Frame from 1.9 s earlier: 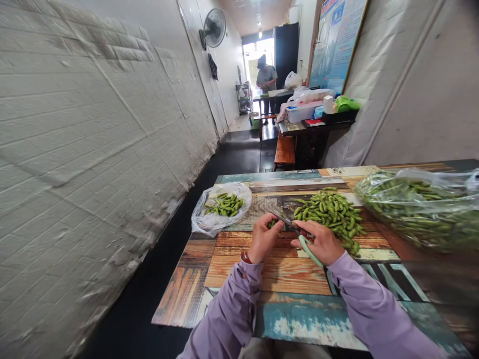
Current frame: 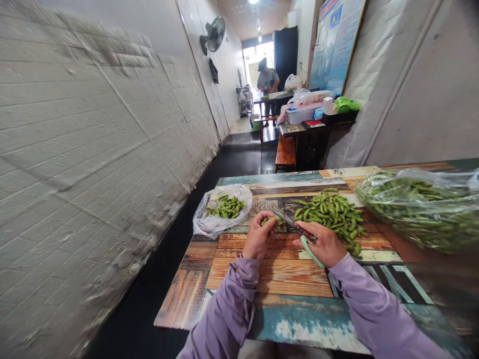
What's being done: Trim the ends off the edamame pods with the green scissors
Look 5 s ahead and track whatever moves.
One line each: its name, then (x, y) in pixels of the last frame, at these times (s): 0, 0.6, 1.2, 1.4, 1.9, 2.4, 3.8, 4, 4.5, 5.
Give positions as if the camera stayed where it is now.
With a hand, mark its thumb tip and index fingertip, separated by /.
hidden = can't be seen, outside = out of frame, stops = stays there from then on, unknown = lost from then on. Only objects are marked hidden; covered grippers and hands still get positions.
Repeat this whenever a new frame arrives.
green-handled scissors: (301, 232) (310, 229) (325, 213) (333, 211) (343, 209) (334, 212) (313, 224) (314, 226) (306, 231) (304, 235)
edamame pod: hidden hidden hidden hidden hidden hidden (297, 230) (302, 231) (288, 221) (278, 224)
left hand: (277, 219)/(272, 218) (265, 216)/(262, 218) (237, 198)/(236, 192) (269, 226)/(270, 216) (308, 219)/(307, 210) (327, 224)/(328, 223) (304, 233)/(302, 244) (304, 235)/(300, 239) (291, 223)/(292, 223) (291, 223)/(291, 224)
right hand: (296, 242)/(295, 225) (300, 230)/(302, 216) (315, 220)/(316, 206) (320, 217)/(321, 203) (332, 210)/(331, 199) (325, 214)/(325, 201) (303, 235)/(298, 218) (304, 234)/(301, 217) (300, 238)/(298, 218) (300, 244)/(296, 221)

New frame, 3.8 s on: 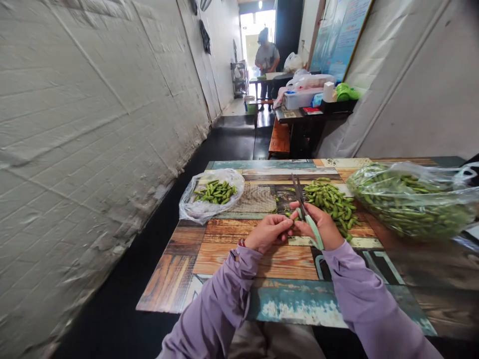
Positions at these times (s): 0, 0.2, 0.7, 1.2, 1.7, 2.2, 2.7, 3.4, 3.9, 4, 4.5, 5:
green-handled scissors: (305, 213) (306, 215) (297, 220) (295, 223) (295, 223) (294, 225) (298, 219) (292, 223) (305, 214) (312, 208) (311, 208) (297, 218)
edamame pod: (289, 218) (293, 220) (280, 209) (270, 212) (269, 212) (267, 213) (267, 203) (274, 210) (272, 211) hidden hidden hidden
edamame pod: hidden hidden hidden hidden hidden hidden hidden hidden hidden (293, 217) (291, 218) (274, 200)
left hand: (296, 222)/(292, 232) (296, 224)/(291, 228) (284, 212)/(284, 211) (283, 212)/(283, 213) (283, 212)/(284, 213) (282, 213)/(281, 217) (270, 205)/(265, 204) (276, 211)/(271, 208) (272, 207)/(271, 205) (276, 207)/(277, 208) (291, 222)/(293, 226) (278, 205)/(278, 201)
right hand: (294, 224)/(290, 207) (296, 223)/(293, 206) (290, 226)/(290, 207) (290, 232)/(288, 209) (289, 235)/(287, 210) (288, 234)/(286, 214) (290, 225)/(291, 206) (286, 231)/(286, 211) (295, 219)/(296, 203) (303, 212)/(302, 198) (302, 211)/(301, 198) (291, 223)/(291, 205)

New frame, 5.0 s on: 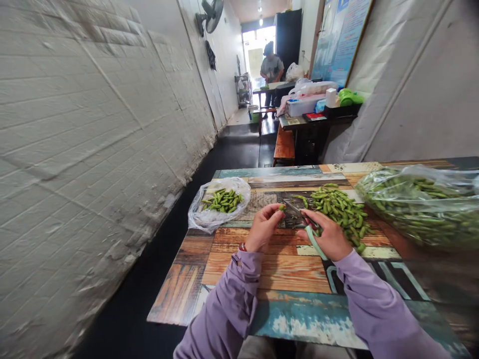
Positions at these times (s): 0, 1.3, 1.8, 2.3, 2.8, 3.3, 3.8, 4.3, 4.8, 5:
green-handled scissors: (306, 225) (307, 225) (303, 226) (303, 226) (325, 217) (325, 211) (319, 215) (303, 227) (301, 230) (301, 231)
edamame pod: (281, 207) (284, 212) (278, 210) (283, 213) (275, 219) hidden hidden hidden hidden hidden
edamame pod: hidden hidden hidden hidden hidden (313, 223) (290, 216) (285, 220) (276, 221) (275, 221)
left hand: (285, 212)/(285, 208) (288, 216)/(287, 214) (280, 212)/(275, 210) (284, 215)/(280, 212) (276, 210)/(276, 210) (316, 229)/(316, 228) (291, 217)/(288, 218) (288, 215)/(287, 217) (290, 220)/(290, 220) (291, 220)/(290, 221)
right hand: (300, 231)/(299, 212) (299, 229)/(300, 213) (298, 234)/(297, 214) (297, 234)/(297, 215) (314, 217)/(316, 202) (315, 214)/(316, 199) (309, 219)/(309, 204) (298, 233)/(295, 214) (295, 239)/(293, 216) (296, 239)/(293, 218)

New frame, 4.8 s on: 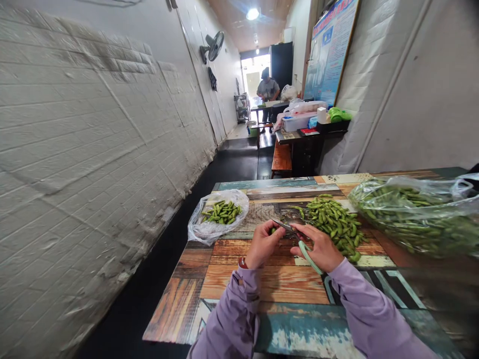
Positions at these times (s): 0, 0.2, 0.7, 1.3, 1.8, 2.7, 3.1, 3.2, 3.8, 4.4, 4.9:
green-handled scissors: (298, 238) (298, 239) (299, 236) (298, 237) (299, 237) (298, 237) (299, 238) (299, 237) (331, 214) (323, 217) (300, 235)
edamame pod: hidden hidden hidden hidden hidden hidden hidden hidden (308, 229) (283, 230) (277, 222)
left hand: (286, 228)/(287, 228) (287, 228)/(287, 229) (282, 226)/(280, 224) (284, 225)/(280, 223) (288, 227)/(286, 226) (284, 227)/(283, 225) (285, 226)/(283, 227) (285, 226)/(283, 227) (307, 235)/(307, 238) (299, 230)/(294, 232) (277, 223)/(280, 224)
right hand: (293, 247)/(290, 225) (293, 248)/(291, 227) (295, 242)/(293, 227) (293, 245)/(290, 225) (294, 245)/(292, 223) (294, 247)/(291, 227) (294, 245)/(292, 229) (295, 243)/(292, 227) (320, 218)/(320, 206) (314, 220)/(314, 209) (295, 243)/(292, 225)

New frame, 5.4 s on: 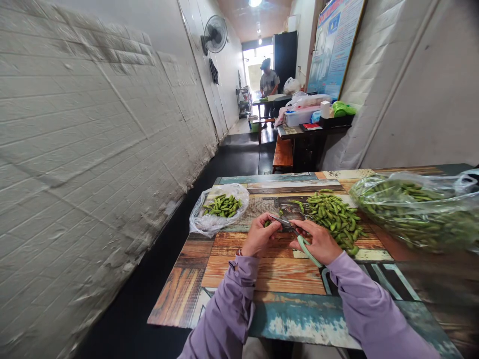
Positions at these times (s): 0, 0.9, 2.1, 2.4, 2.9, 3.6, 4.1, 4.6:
green-handled scissors: (297, 232) (299, 230) (297, 233) (297, 233) (332, 212) (325, 212) (303, 226) (297, 233)
edamame pod: (268, 223) (275, 219) (270, 224) (269, 224) (280, 233) hidden hidden hidden
edamame pod: hidden hidden hidden hidden hidden (284, 222) (279, 217) (269, 223)
left hand: (282, 222)/(279, 223) (279, 219)/(273, 221) (285, 223)/(282, 222) (284, 223)/(282, 224) (285, 213)/(285, 225) (295, 223)/(293, 225) (283, 221)/(283, 219) (283, 225)/(281, 222)
right hand: (292, 243)/(289, 223) (294, 236)/(292, 221) (293, 243)/(290, 223) (292, 241)/(290, 224) (320, 213)/(322, 201) (315, 215)/(316, 203) (297, 232)/(296, 216) (293, 243)/(289, 221)

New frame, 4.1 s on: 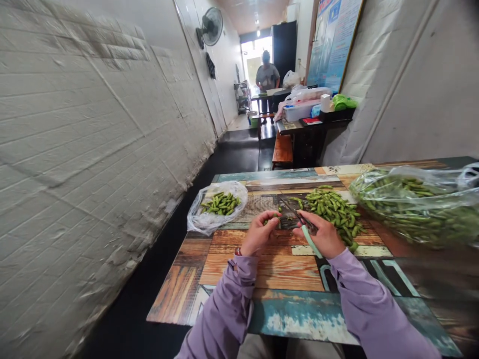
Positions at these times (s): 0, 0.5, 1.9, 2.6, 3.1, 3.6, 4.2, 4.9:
green-handled scissors: (302, 223) (295, 231) (295, 227) (296, 230) (305, 220) (318, 215) (341, 204) (339, 205)
edamame pod: (277, 214) (267, 221) (267, 216) (272, 220) (253, 221) hidden hidden hidden
left hand: (280, 219)/(281, 216) (281, 223)/(279, 220) (272, 214)/(267, 217) (276, 216)/(271, 219) (259, 208)/(255, 211) (236, 193)/(237, 193) (322, 278)/(331, 255) (298, 292)/(310, 253)
right hand: (295, 230)/(295, 213) (291, 240)/(287, 219) (290, 237)/(288, 218) (290, 237)/(288, 221) (299, 226)/(300, 210) (307, 220)/(309, 205) (329, 206)/(330, 195) (327, 207)/(327, 197)

